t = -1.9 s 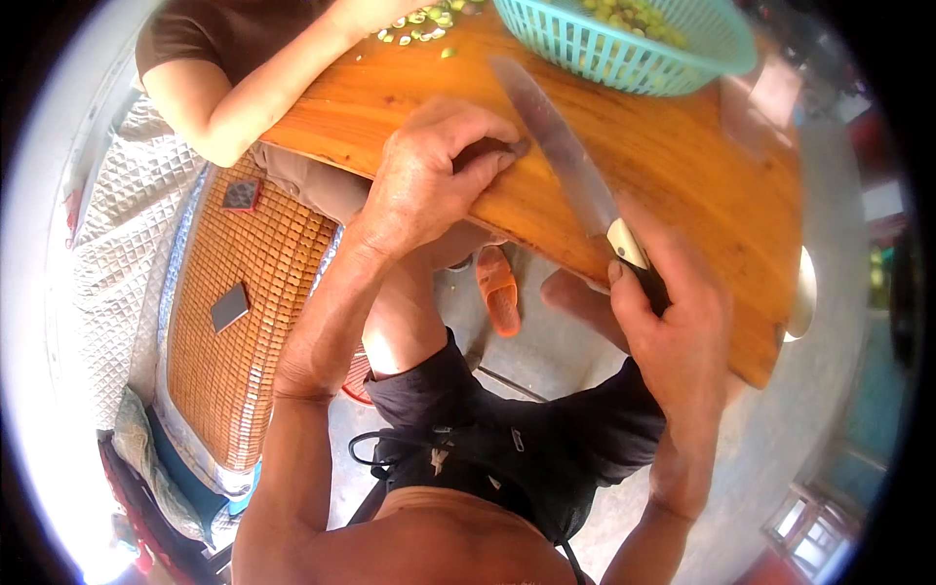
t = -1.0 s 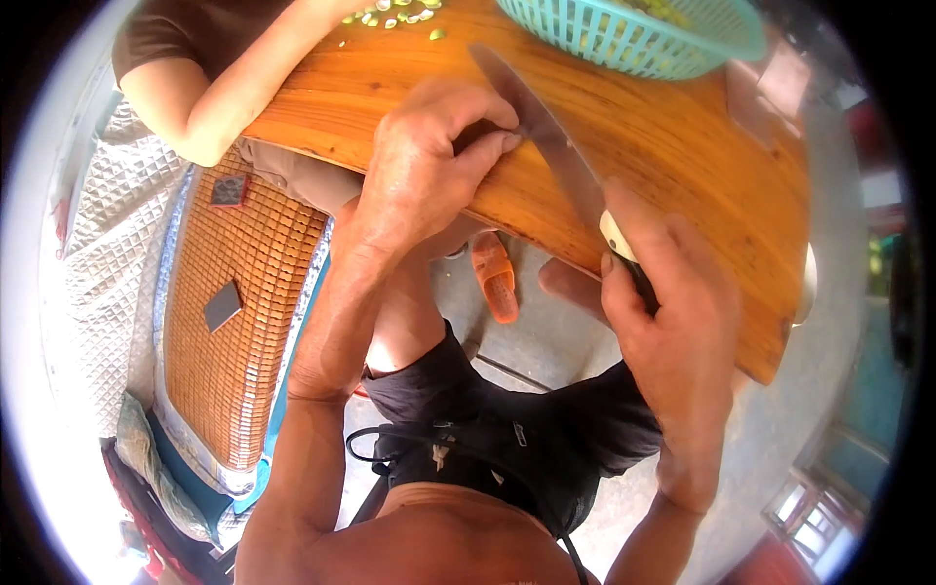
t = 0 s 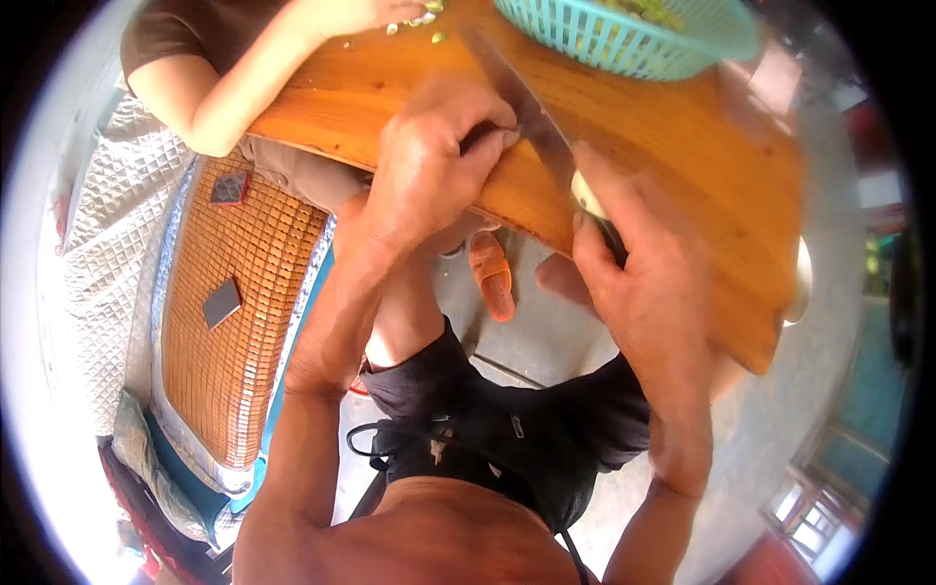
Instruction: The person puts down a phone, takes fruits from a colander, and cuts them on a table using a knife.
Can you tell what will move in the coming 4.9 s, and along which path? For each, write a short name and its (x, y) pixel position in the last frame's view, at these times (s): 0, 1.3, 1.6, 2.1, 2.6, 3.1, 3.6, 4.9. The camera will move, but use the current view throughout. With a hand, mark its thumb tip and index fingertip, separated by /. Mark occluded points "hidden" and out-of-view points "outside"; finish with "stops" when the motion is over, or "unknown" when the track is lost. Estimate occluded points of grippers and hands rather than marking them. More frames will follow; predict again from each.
large kitchen knife: (550, 146) (794, 226) (789, 224) (783, 221) (669, 194) (580, 164) (571, 170) (550, 143)
left hand: (504, 134)/(506, 118) (656, 42)/(606, 14) (646, 29)/(633, 16) outside (517, 126)/(521, 113) (503, 130)/(502, 117) stops
right hand: (596, 217)/(586, 154) (765, 332)/(787, 277) (760, 336)/(785, 277) (754, 321)/(780, 270) (692, 309)/(718, 250) (624, 250)/(624, 186) (617, 248)/(611, 183) (588, 218)/(582, 150)

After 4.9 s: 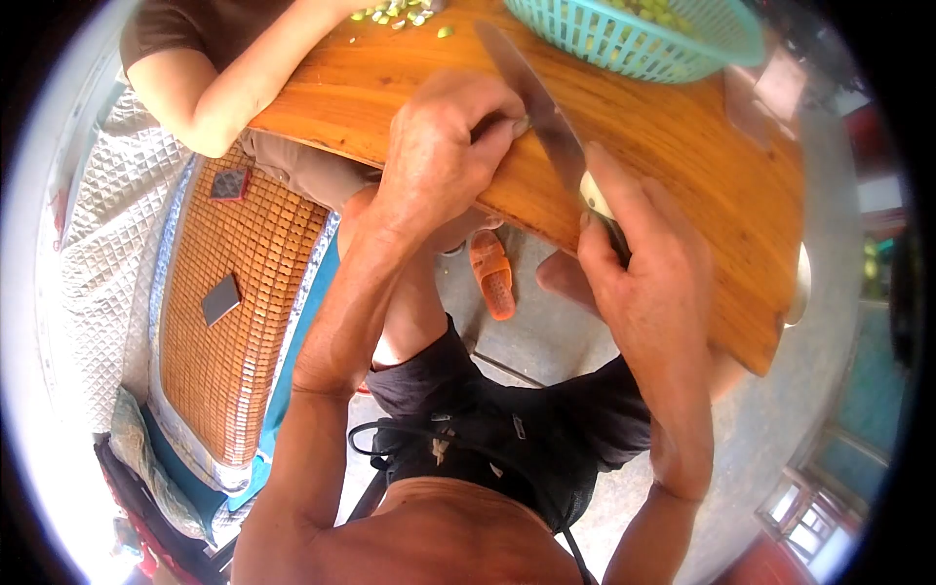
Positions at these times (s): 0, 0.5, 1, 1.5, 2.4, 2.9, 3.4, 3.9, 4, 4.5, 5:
large kitchen knife: (562, 143) (644, 177) (738, 218) (739, 208) (737, 210) (674, 189) (637, 169) (629, 176) (627, 175) (614, 167) (602, 156)
small green round fruit: (522, 123) (508, 65) hidden hidden hidden hidden hidden hidden hidden hidden hidden
left hand: (512, 122)/(514, 109) (503, 68)/(494, 54) outside (627, 44)/(612, 32) outside (554, 129)/(558, 111) (557, 131)/(551, 116) (553, 127)/(551, 107) (554, 127)/(552, 108) (553, 130)/(553, 113) (553, 133)/(556, 117)
right hand: (597, 217)/(593, 151) (672, 284)/(692, 225) (730, 320)/(760, 270) (727, 323)/(749, 272) (731, 327)/(754, 277) (699, 305)/(724, 242) (677, 259)/(684, 202) (664, 259)/(666, 200) (664, 259)/(667, 196) (650, 249)/(651, 181) (636, 231)/(639, 165)

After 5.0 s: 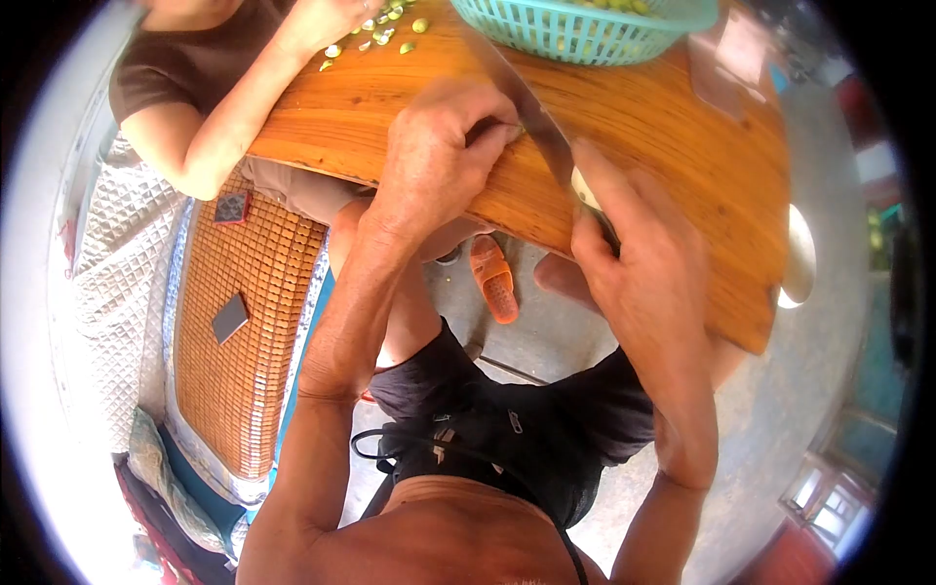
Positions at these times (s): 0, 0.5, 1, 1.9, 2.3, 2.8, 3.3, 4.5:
large kitchen knife: (548, 143) (548, 138) (646, 151) (761, 192) (758, 186) (700, 180) (589, 156) (547, 154)
small green round fruit: (518, 129) (519, 130) (471, 58) hidden hidden hidden hidden hidden
left hand: (508, 129)/(508, 114) (508, 129)/(507, 120) (467, 61)/(457, 53) (581, 22)/(535, 8) outside (501, 142)/(502, 108) (480, 130)/(498, 115) (486, 119)/(482, 110)
right hand: (595, 213)/(586, 146) (602, 212)/(584, 147) (677, 280)/(694, 218) (742, 295)/(768, 250) (738, 298)/(760, 253) (717, 299)/(745, 253) (639, 236)/(635, 172) (597, 227)/(581, 160)

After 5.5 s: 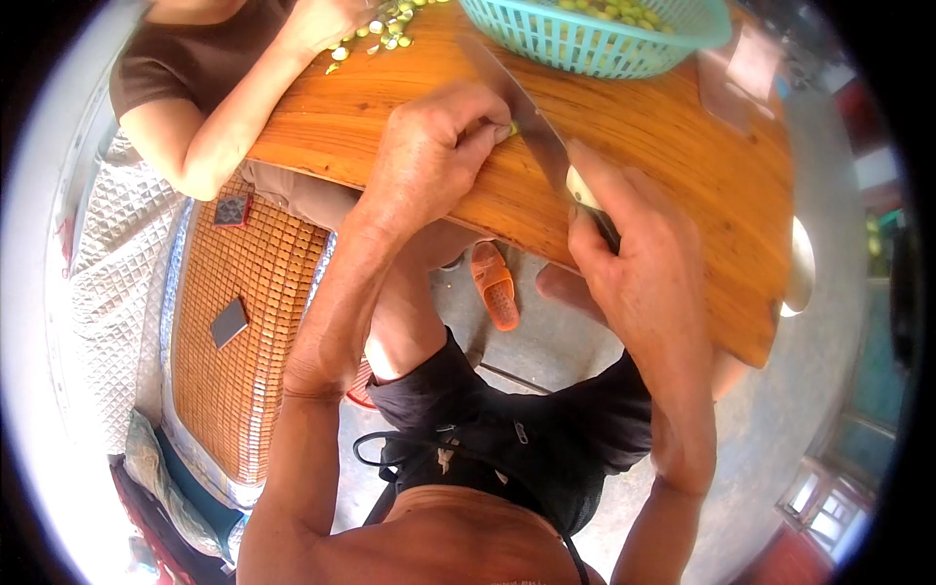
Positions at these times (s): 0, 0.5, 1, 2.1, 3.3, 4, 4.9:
large kitchen knife: (546, 146) (565, 154) (595, 162) (566, 173) (519, 136) (662, 222) (783, 218)
small green round fruit: (510, 129) (507, 118) (458, 16) hidden hidden hidden hidden
small green round fruit: hidden hidden hidden (490, 125) (491, 124) (464, 58) hidden
left hand: (497, 127)/(500, 120) (494, 121)/(490, 103) (486, 89)/(465, 80) (475, 135)/(478, 120) (481, 129)/(481, 114) (455, 63)/(449, 50) (574, 16)/(579, 13)
right hand: (587, 206)/(578, 150) (613, 231)/(607, 167) (633, 255)/(637, 191) (616, 248)/(609, 186) (568, 203)/(556, 142) (689, 319)/(708, 260) (778, 322)/(761, 265)

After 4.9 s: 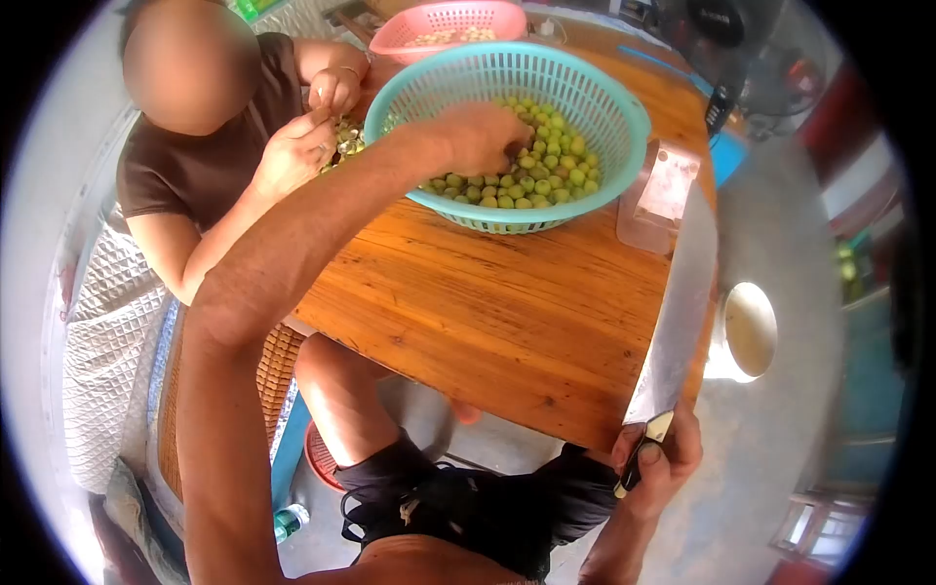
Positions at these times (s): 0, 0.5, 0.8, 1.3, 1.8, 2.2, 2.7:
left hand: (502, 163)/(509, 154) (527, 131)/(527, 126) (521, 148)/(525, 143) (494, 128)/(494, 116) (470, 135)/(493, 124) (501, 112)/(500, 111) (458, 167)/(464, 155)
right hand: (648, 447)/(650, 391) (653, 448)/(663, 386) (641, 454)/(659, 393) (641, 447)/(668, 388) (641, 455)/(675, 396) (638, 454)/(669, 395) (639, 451)/(666, 391)

